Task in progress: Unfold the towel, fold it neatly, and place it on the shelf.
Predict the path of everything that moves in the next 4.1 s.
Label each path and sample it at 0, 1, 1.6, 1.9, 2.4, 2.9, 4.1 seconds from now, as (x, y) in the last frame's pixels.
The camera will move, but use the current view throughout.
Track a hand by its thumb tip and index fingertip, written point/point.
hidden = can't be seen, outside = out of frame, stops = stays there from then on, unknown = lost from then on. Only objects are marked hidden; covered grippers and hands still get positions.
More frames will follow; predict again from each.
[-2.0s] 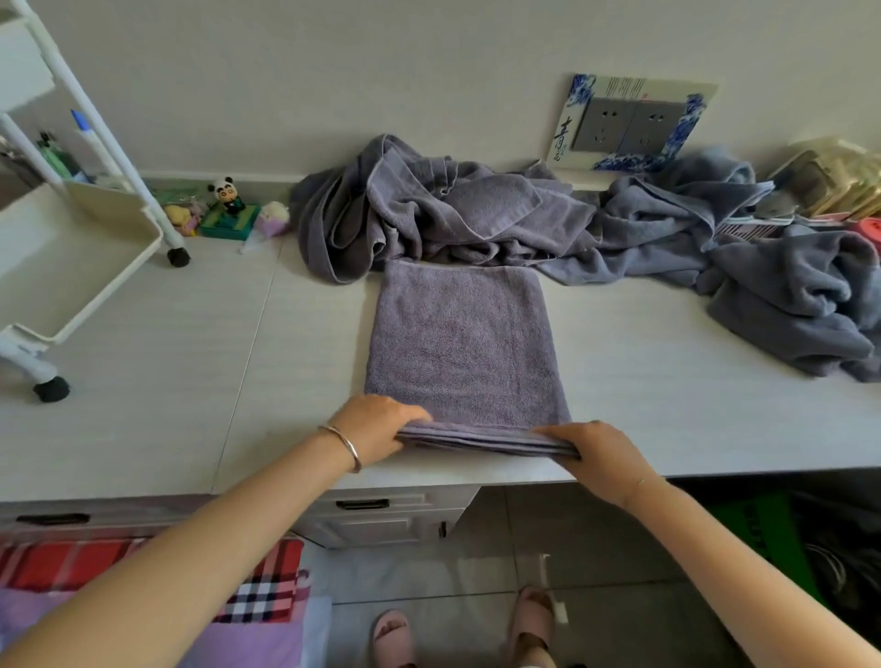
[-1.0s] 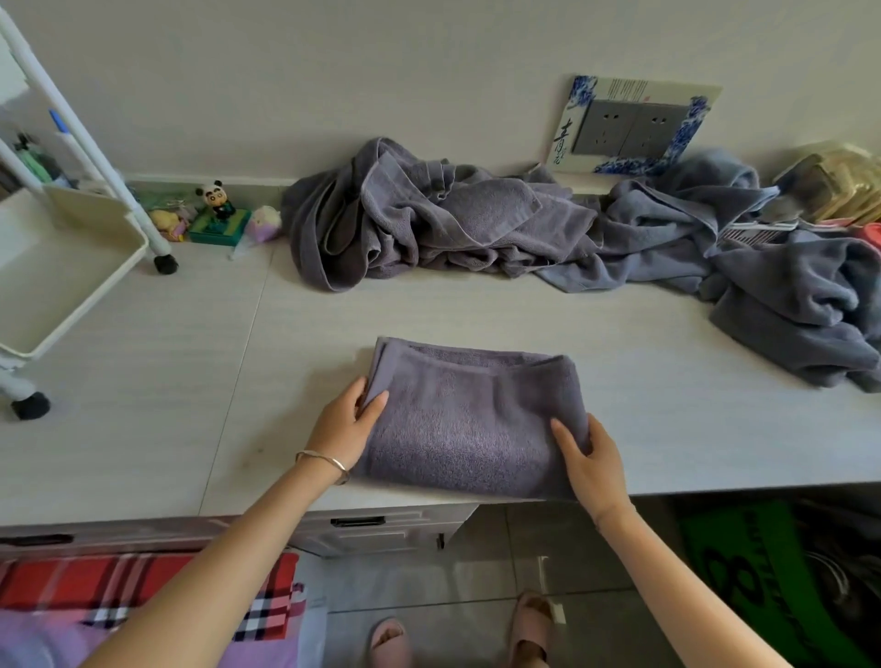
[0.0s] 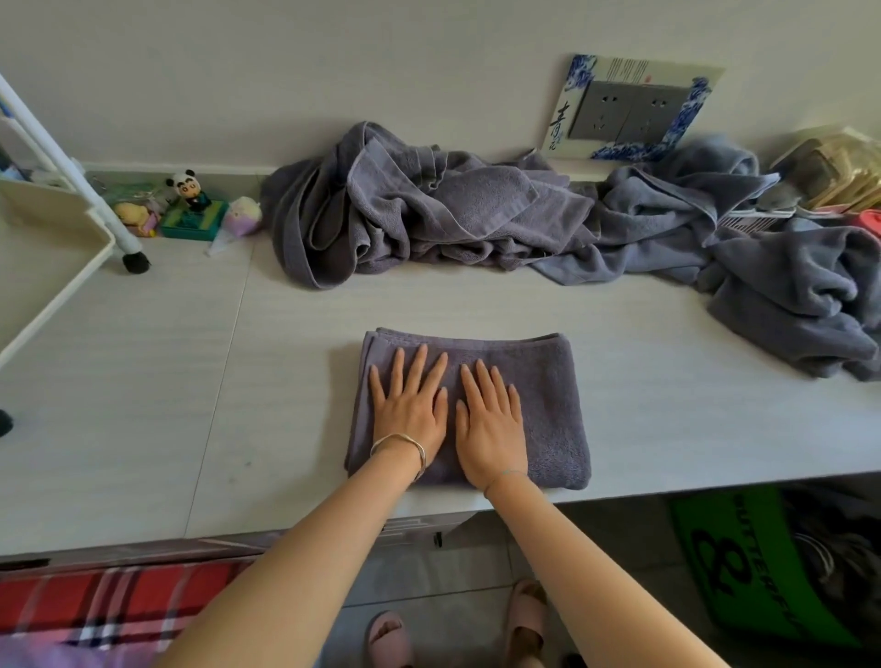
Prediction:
purple-grey towel: (471, 409) (461, 408) (419, 402) (414, 400) (413, 371) (407, 378) hidden
left hand: (440, 385)/(440, 348) (442, 418)/(433, 394) (416, 391)/(400, 343) (407, 443)/(398, 438) (351, 386)/(286, 391) (325, 366)/(324, 390) unknown
right hand: (464, 398)/(467, 360) (548, 429)/(540, 409) (434, 400)/(429, 421) (447, 357)/(441, 358) (470, 347)/(501, 314) (460, 331)/(464, 343) unknown

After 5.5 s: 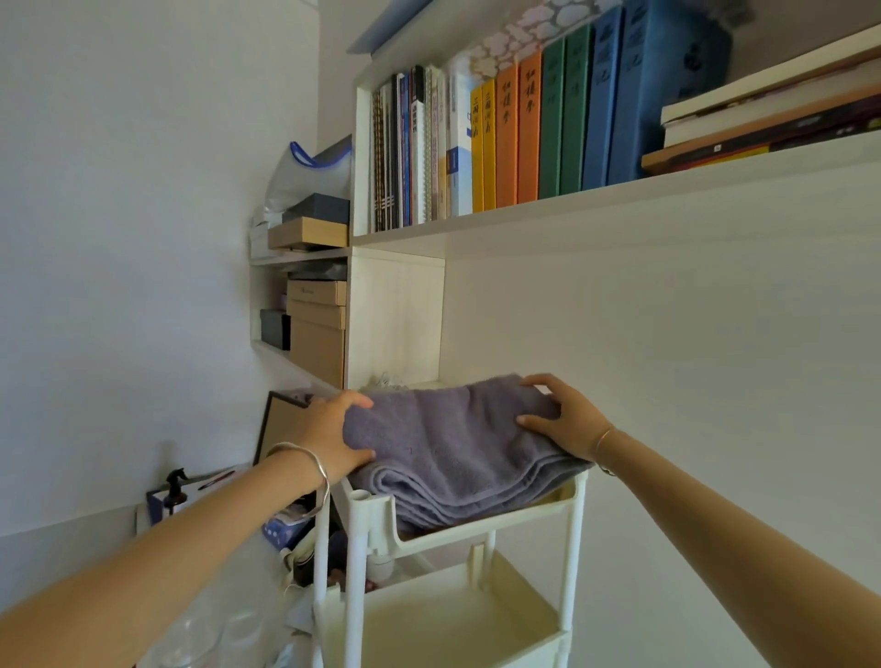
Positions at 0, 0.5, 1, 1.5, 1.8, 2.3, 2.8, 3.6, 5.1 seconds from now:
purple-grey towel: (454, 448) (454, 454) (449, 451) (450, 444) (444, 449) (436, 444) (436, 444) hidden hidden
left hand: (379, 449)/(374, 398) (383, 437)/(360, 420) (366, 469)/(351, 446) (484, 514)/(464, 473) (470, 546)/(452, 470) (524, 628)/(516, 529) outside unknown
right hand: (517, 416)/(518, 382) (501, 427)/(505, 414) (490, 439)/(509, 469) (508, 504)/(508, 480) (505, 526)/(506, 470) outside/(618, 566) unknown

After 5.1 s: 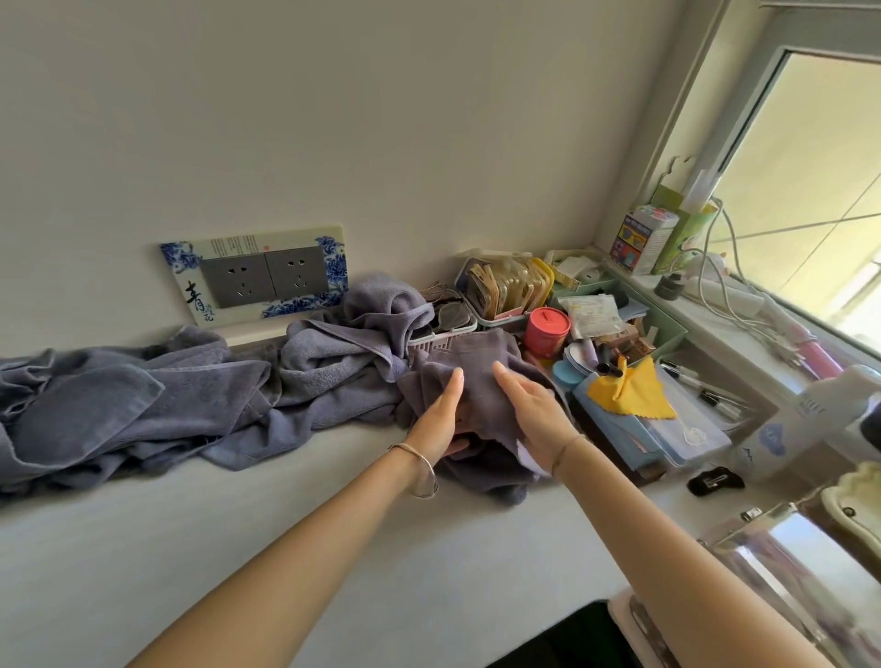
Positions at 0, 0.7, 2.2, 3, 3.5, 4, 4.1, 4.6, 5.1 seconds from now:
purple-grey towel with white label: (479, 410) (423, 417) (158, 637) (60, 616) (52, 634) outside outside outside outside
left hand: (465, 366)/(481, 388) (265, 357)/(282, 363) outside outside outside outside outside outside outside
right hand: (495, 363)/(474, 382) (354, 467)/(388, 456) outside outside outside outside outside outside outside

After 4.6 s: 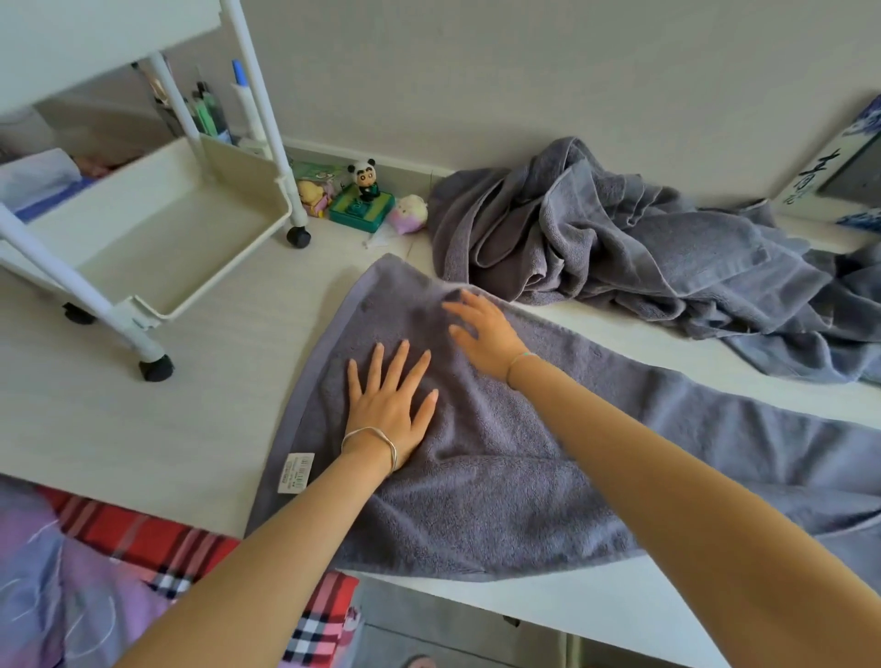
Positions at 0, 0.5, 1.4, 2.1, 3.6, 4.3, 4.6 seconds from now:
purple-grey towel with white label: (661, 468) (689, 485) (649, 451) (875, 496) (779, 481) outside (795, 484)
left hand: (434, 392)/(426, 348) (497, 378)/(482, 336) outside outside outside outside outside
right hand: (452, 328)/(442, 307) (618, 390)/(607, 366) outside outside outside outside outside

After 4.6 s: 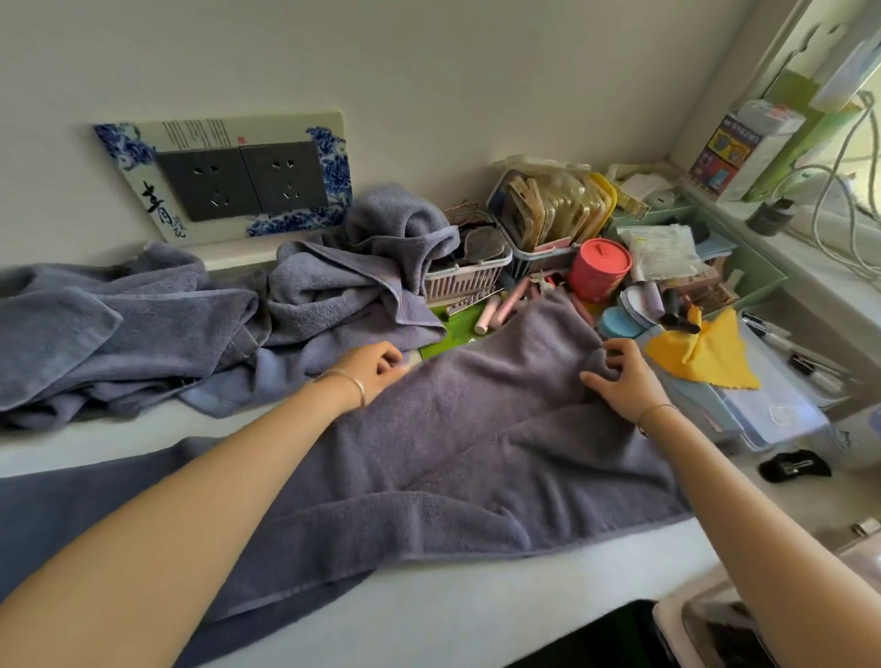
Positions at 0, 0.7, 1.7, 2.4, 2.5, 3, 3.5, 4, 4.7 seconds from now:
purple-grey towel with white label: (220, 544) (190, 554) (233, 553) (162, 576) (167, 580) (144, 628) (219, 606) (186, 585) (161, 598)
left hand: (406, 369)/(396, 365) (362, 443)/(371, 423) (263, 462)/(272, 427) outside outside outside outside outside outside
right hand: (580, 376)/(601, 353) (390, 496)/(380, 493) (352, 587)/(370, 573) outside/(70, 655) outside (118, 550)/(142, 515) (269, 448)/(276, 438) (156, 479)/(174, 433) outside

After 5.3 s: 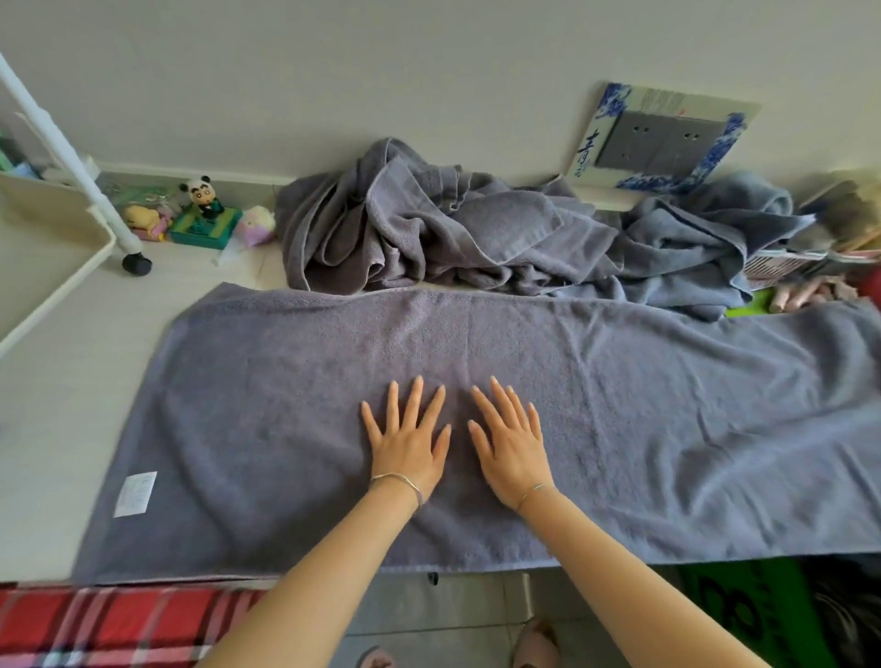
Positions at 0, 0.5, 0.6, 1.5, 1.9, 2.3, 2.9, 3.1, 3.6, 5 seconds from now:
purple-grey towel with white label: (502, 430) (502, 430) (502, 430) (502, 430) (533, 432) (552, 427) (602, 418) (602, 418) (621, 419) (491, 434)
left hand: (448, 425)/(439, 389) (472, 421)/(446, 375) (524, 419)/(496, 373) (712, 366)/(693, 334) (723, 320)/(690, 314) (700, 324)/(700, 318) (758, 381)/(737, 355) (779, 377)/(753, 346) (785, 396)/(748, 361) (570, 409)/(547, 404)
right hand: (472, 423)/(474, 384) (675, 452)/(672, 414) (660, 435)/(651, 400) (742, 369)/(738, 344) (780, 323)/(775, 307) (776, 327)/(778, 321) (806, 403)/(794, 374) (854, 413)/(855, 392) outside (684, 401)/(678, 373)

